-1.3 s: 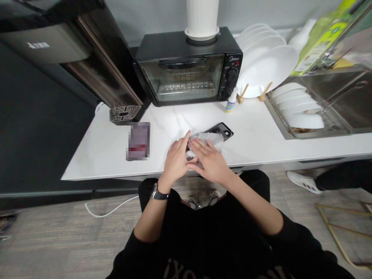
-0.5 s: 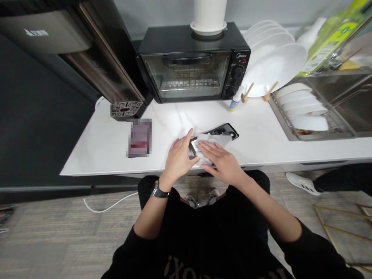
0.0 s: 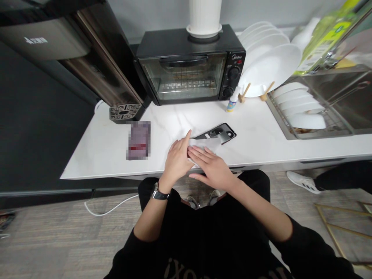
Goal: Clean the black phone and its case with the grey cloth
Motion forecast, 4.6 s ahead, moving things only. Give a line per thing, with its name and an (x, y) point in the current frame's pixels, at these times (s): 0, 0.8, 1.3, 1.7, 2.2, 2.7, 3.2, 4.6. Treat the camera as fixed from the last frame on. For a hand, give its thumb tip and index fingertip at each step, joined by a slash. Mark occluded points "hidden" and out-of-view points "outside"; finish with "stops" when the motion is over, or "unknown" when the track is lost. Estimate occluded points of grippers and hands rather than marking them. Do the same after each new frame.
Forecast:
grey cloth: (207, 146) (225, 136) (213, 146) (211, 143) (227, 135) (227, 135) (214, 142) (207, 149)
black phone: (213, 136) (209, 141) (213, 137) (215, 135) (207, 142) (207, 141) (215, 137) (214, 137)
right hand: (190, 175)/(188, 151) (209, 153)/(212, 134) (196, 169)/(194, 147) (186, 164)/(191, 141) (199, 151)/(206, 132) (200, 156)/(204, 135) (191, 163)/(195, 139) (190, 175)/(190, 148)

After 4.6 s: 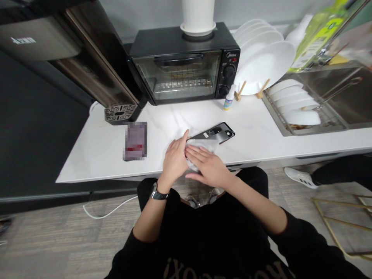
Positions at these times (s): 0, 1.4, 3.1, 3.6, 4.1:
grey cloth: (204, 148) (231, 124) (208, 136) (190, 148) (182, 154)
black phone: (211, 136) (204, 138) (199, 142) (207, 133) (207, 134)
left hand: (192, 153)/(189, 130) (193, 149)/(191, 139) (194, 151)/(193, 151) (193, 152)/(194, 154) (192, 155)/(193, 156)
right hand: (188, 174)/(187, 148) (239, 118)/(232, 125) (196, 147)/(201, 129) (181, 165)/(183, 138) (176, 169)/(178, 144)

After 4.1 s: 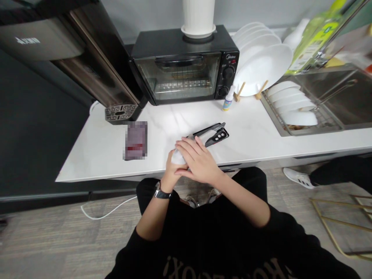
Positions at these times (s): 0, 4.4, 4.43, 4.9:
grey cloth: (183, 153) (211, 137) (217, 133) (201, 142)
black phone: (207, 134) (199, 145) (204, 143) (192, 146)
left hand: (192, 155)/(193, 156) (196, 152)/(196, 147) (196, 151)/(198, 144) (195, 153)/(194, 150)
right hand: (177, 168)/(178, 143) (200, 148)/(204, 129) (204, 143)/(210, 125) (193, 154)/(197, 133)

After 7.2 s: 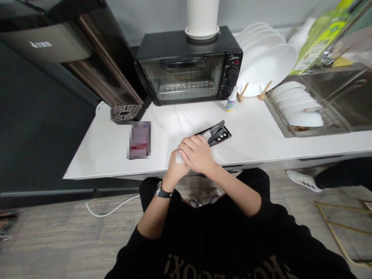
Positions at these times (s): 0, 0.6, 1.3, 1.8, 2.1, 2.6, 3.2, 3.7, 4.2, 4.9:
grey cloth: (185, 153) (209, 129) (202, 127) (200, 125) (198, 117) (199, 118) (191, 120) (197, 117) (204, 116) (201, 121)
black phone: (212, 132) (191, 132) (200, 135) (199, 135) (200, 130) (200, 133) (198, 137) (200, 132) (199, 135) (202, 132)
left hand: (192, 153)/(193, 156) (187, 132)/(185, 138) (204, 137)/(202, 145) (203, 132)/(200, 139) (202, 133)/(202, 134) (202, 135)/(203, 136) (200, 138)/(201, 139) (201, 136)/(202, 137) (202, 137)/(203, 138) (204, 135)/(203, 138)
right hand: (178, 151)/(181, 152) (219, 122)/(217, 136) (210, 122)/(202, 129) (204, 117)/(202, 128) (199, 107)/(201, 121) (197, 109)/(199, 117) (192, 123)/(188, 121) (198, 110)/(195, 117) (196, 105)/(198, 117) (203, 103)/(202, 117)

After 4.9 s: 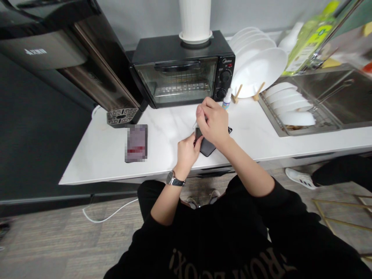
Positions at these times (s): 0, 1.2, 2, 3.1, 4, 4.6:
right hand: (197, 106)/(197, 120) (190, 116)/(196, 126) (187, 118)/(186, 121) (192, 125)/(191, 125) (192, 122)/(195, 125) (187, 123)/(190, 125)

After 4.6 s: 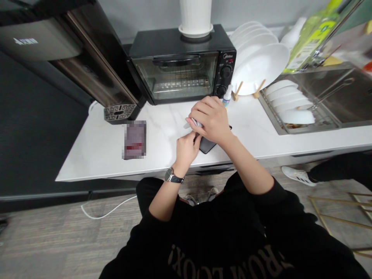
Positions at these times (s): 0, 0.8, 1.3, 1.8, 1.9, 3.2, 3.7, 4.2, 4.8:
grey cloth: (194, 122) (196, 119) (198, 126) (190, 117) (191, 118) (194, 128) (195, 119) (202, 132) (203, 124)
right hand: (186, 119)/(189, 122) (196, 108)/(202, 122) (195, 130)/(196, 127) (187, 109)/(191, 116) (184, 120)/(184, 118) (186, 110)/(195, 121) (192, 103)/(194, 118) (199, 115)/(198, 124) (193, 117)/(193, 118)

